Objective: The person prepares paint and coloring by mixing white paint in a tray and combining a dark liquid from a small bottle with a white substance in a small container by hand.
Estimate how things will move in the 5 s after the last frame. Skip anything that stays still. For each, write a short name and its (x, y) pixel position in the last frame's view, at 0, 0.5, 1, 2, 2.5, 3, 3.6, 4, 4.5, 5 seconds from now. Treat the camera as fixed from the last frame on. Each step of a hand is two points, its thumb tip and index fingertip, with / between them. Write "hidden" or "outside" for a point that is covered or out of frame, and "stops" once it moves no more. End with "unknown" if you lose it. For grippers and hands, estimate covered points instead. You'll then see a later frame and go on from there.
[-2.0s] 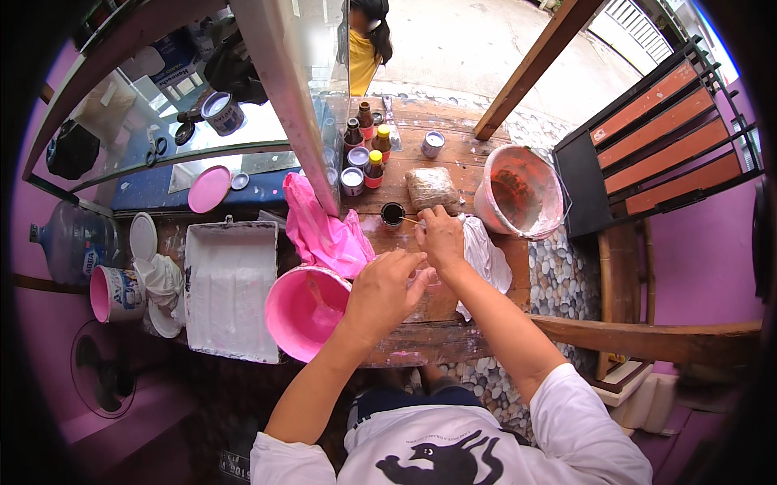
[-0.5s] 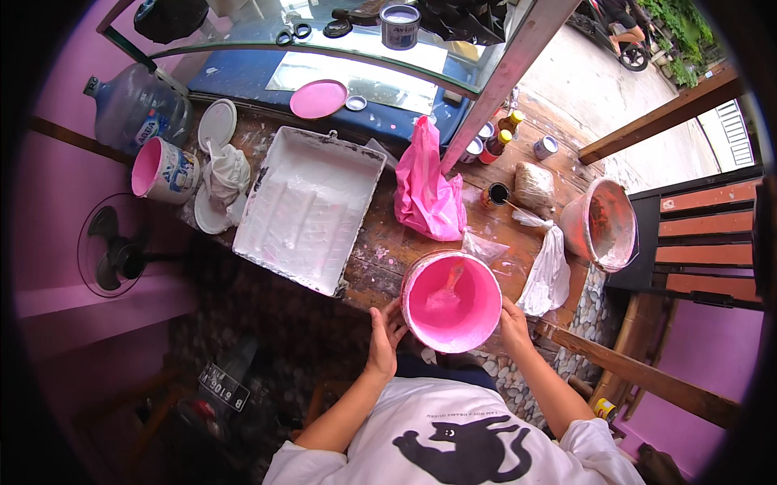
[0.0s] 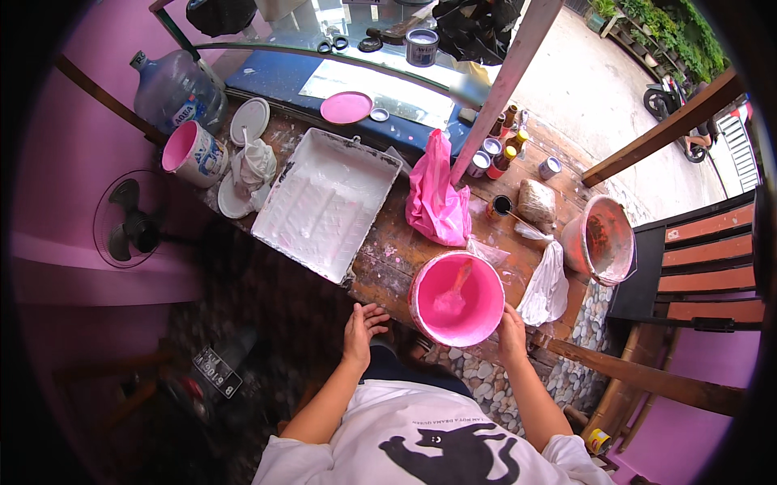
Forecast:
white paint tray: (325, 204) (326, 203) (318, 202) (309, 215) (330, 196) stops
left hand: (357, 304)/(376, 305) (279, 265)/(306, 262) (269, 256)/(306, 251) (257, 267)/(289, 262) (263, 245)/(294, 241) (297, 270)/(307, 283) (436, 332)/(418, 331) (497, 369)/(482, 361) (537, 396)/(534, 387) (553, 392)/(548, 382)
right hand: (501, 310)/(494, 299) (520, 332)/(513, 325) (433, 361)/(428, 360) (374, 273)/(371, 271) (374, 291)/(373, 291) (425, 372)/(425, 367) (430, 465)/(422, 465) (399, 462)/(397, 459) (414, 470)/(408, 466) (445, 464)/(448, 456)

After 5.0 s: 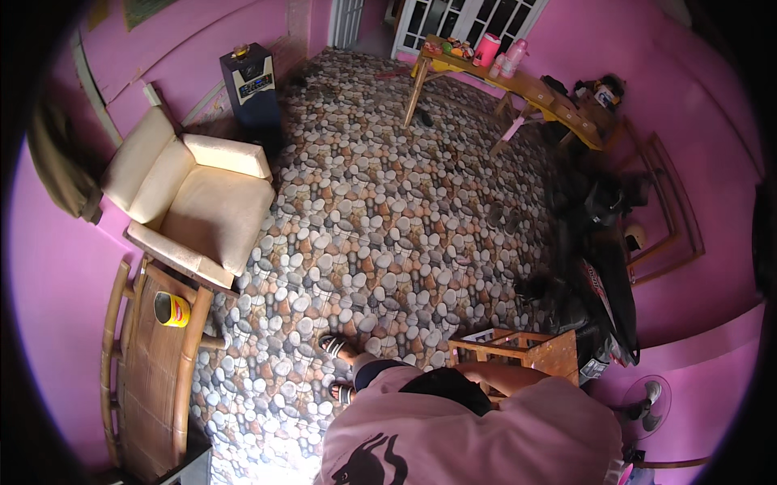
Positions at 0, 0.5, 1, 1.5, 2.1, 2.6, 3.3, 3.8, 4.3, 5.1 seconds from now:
left hand: (317, 445)/(326, 452) (279, 382)/(286, 387) (292, 422)/(297, 427) (294, 459)/(300, 456) outside (362, 479)/(368, 474) outside outside outside outside
right hand: (441, 377)/(439, 385) (440, 393)/(439, 399) (437, 385)/(438, 390) (362, 253)/(367, 254) (231, 392)/(233, 387) (224, 390)/(227, 388) (192, 465)/(193, 462) outside outside unknown

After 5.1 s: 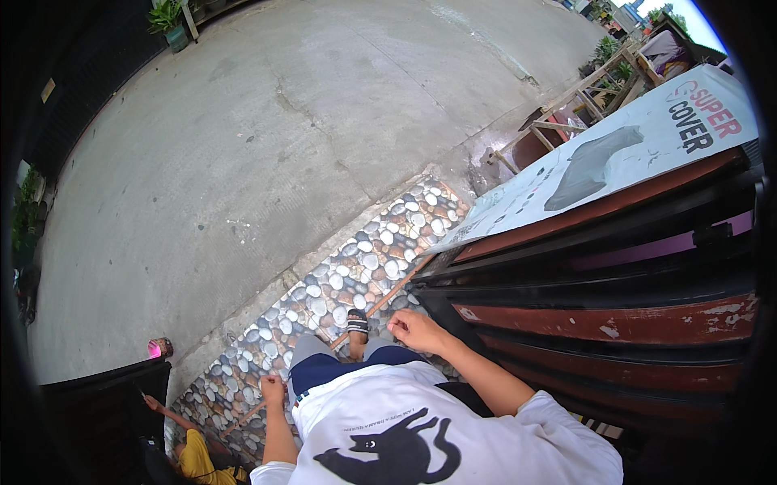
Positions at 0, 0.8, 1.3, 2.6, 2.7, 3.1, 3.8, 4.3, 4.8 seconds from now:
left hand: (280, 376)/(278, 380) (246, 277)/(245, 276) (244, 283)/(240, 284) (353, 101)/(351, 100) (369, 90)/(367, 88) (390, 78)/(388, 76) (389, 90)/(386, 89) (385, 99)/(383, 100) (377, 116)/(374, 116)
right hand: (393, 330)/(396, 331) (350, 294)/(348, 292) (333, 246)/(332, 245) (411, 103)/(412, 105) (415, 88)/(417, 91) (413, 73)/(415, 75) (412, 75)/(412, 79) (398, 82)/(398, 86) (370, 125)/(364, 134)

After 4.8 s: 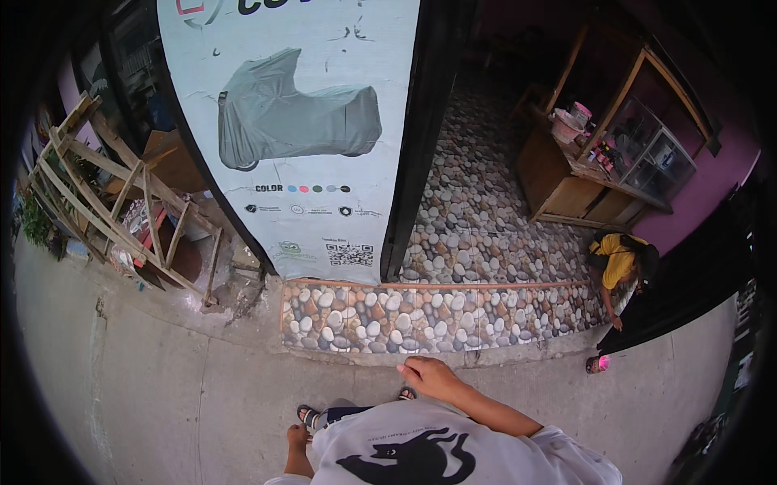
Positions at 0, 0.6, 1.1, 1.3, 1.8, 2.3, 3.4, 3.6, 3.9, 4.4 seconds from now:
left hand: (305, 424)/(305, 427) (364, 348)/(364, 355) (443, 260)/(441, 264) (445, 234)/(442, 239) (440, 227)/(435, 235) (452, 180)/(450, 187) (442, 128)/(439, 133) (445, 114)/(442, 120) (456, 102)/(454, 106) (468, 97)/(466, 98)
right hand: (404, 373)/(411, 372) (507, 348)/(506, 348) (543, 255)/(540, 256) (544, 234)/(541, 234) (544, 172)/(541, 174) (539, 151)/(538, 155) (511, 98)/(511, 100) (513, 89)/(513, 91) (515, 88)/(515, 90) (523, 84)/(524, 86)

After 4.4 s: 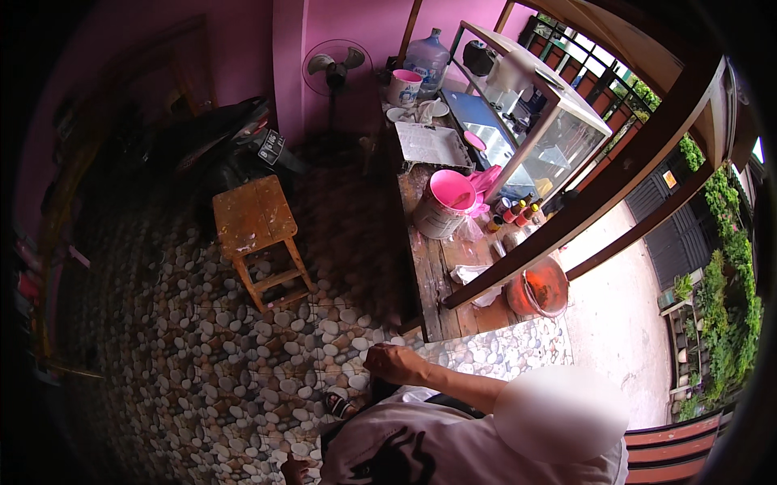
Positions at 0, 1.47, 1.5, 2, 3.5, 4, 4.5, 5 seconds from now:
left hand: (289, 441)/(292, 444) (345, 219)/(341, 225) (345, 218)/(340, 224) (338, 214)/(332, 220) (381, 167)/(373, 170) (450, 168)/(444, 171) (486, 210)/(485, 211) (500, 233)/(505, 233)
right hand: (370, 366)/(374, 363) (519, 225)/(528, 228) (519, 228)/(529, 231) (509, 228)/(519, 232) (508, 232)/(515, 234) (504, 242)/(507, 243) stops

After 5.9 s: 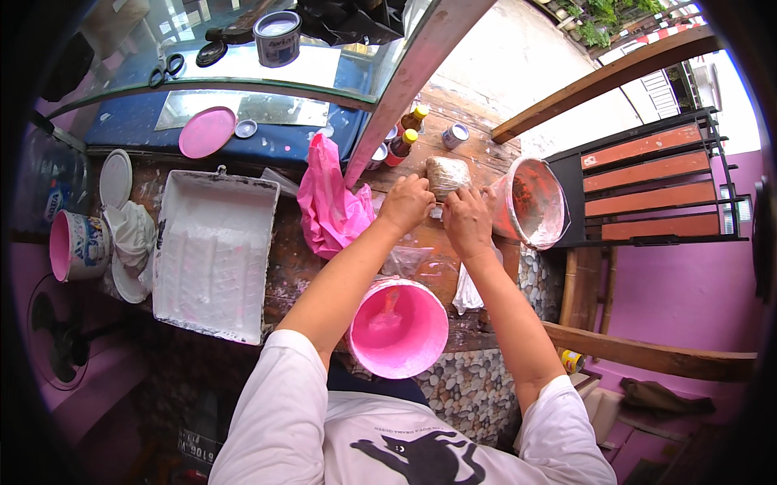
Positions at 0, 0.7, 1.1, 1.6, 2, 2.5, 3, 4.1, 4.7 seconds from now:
thin wooden stick: (439, 204) hidden hidden hidden hidden hidden hidden (439, 202) (497, 291)
left hand: (434, 206)/(431, 204) (432, 202)/(430, 205) (430, 202)/(429, 202) (426, 202)/(430, 203) (425, 204)/(428, 204) (424, 199)/(427, 198) (424, 199)/(422, 201) (419, 202)/(427, 191) (500, 282)/(497, 275)
right hand: (449, 206)/(451, 204) (441, 202)/(442, 201) (439, 202)/(440, 201) (438, 204)/(439, 204) (435, 206)/(436, 206) (440, 201)/(440, 197) (439, 203)/(438, 201) (457, 200)/(453, 200) (508, 299)/(502, 289)

